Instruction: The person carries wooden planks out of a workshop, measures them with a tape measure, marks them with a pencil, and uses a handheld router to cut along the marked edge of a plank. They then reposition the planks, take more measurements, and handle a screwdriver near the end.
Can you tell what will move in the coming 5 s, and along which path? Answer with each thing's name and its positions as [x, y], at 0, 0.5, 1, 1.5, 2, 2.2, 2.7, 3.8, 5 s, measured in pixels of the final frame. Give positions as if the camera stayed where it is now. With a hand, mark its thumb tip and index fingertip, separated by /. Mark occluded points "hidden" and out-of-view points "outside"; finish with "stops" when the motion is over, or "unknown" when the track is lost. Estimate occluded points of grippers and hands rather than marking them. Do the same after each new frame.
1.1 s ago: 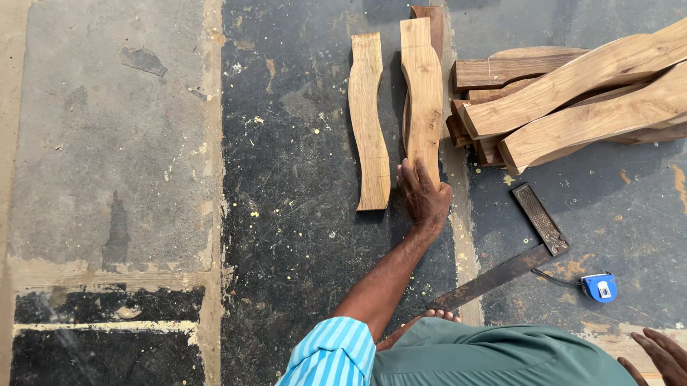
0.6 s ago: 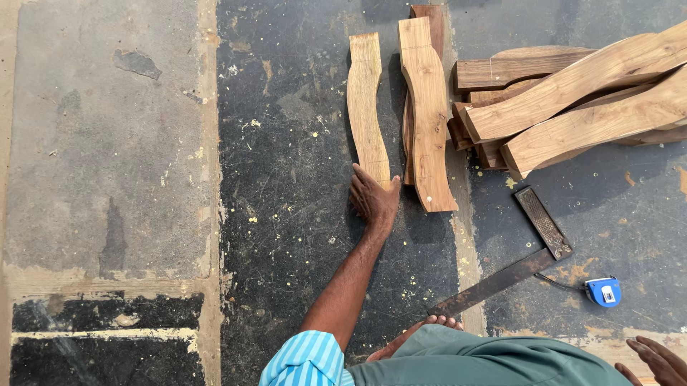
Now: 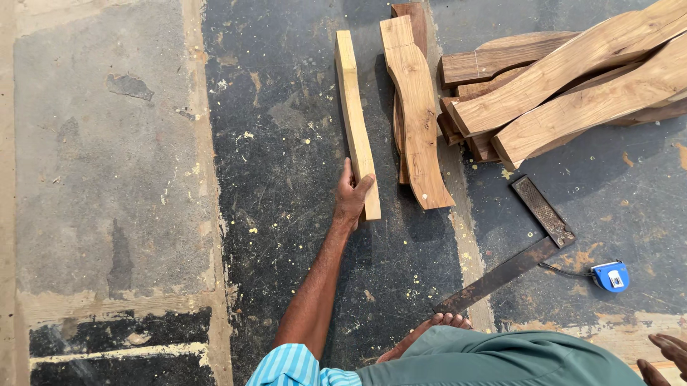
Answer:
pale curved wooden piece: [355, 124] [356, 141] [395, 162] [395, 162] [395, 162] [395, 162] hidden hidden hidden
metal try square: [523, 262] [523, 262] [523, 262] [540, 259] [579, 269] [652, 343] outside outside outside
blue tape measure: [611, 277] [611, 277] [611, 277] [511, 272] [556, 282] [631, 365] outside outside outside
left hand: [372, 177]/[349, 163] [373, 218]/[351, 187] [402, 283]/[403, 267] [455, 289]/[450, 261] [506, 292]/[502, 289] [533, 342]/[529, 339] outside outside outside
right hand: [621, 348]/[638, 319] [625, 360]/[642, 340] [579, 297]/[626, 275] [501, 261]/[508, 267] [529, 267]/[539, 269] [602, 341]/[615, 339] outside outside outside

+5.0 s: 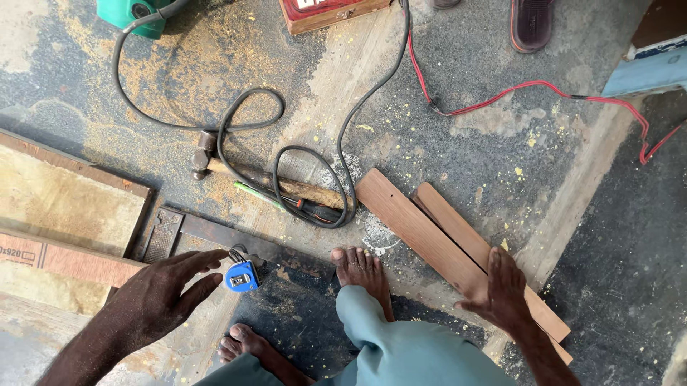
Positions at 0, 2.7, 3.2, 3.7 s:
straight wooden plank: [486, 256] [287, 253] stops
black and orange screwdriver: [298, 204] [298, 204] [255, 145] [162, 164]
right hand: [461, 303]/[496, 249] [266, 176]/[264, 162] [258, 149]/[246, 127] [206, 148]/[195, 134]

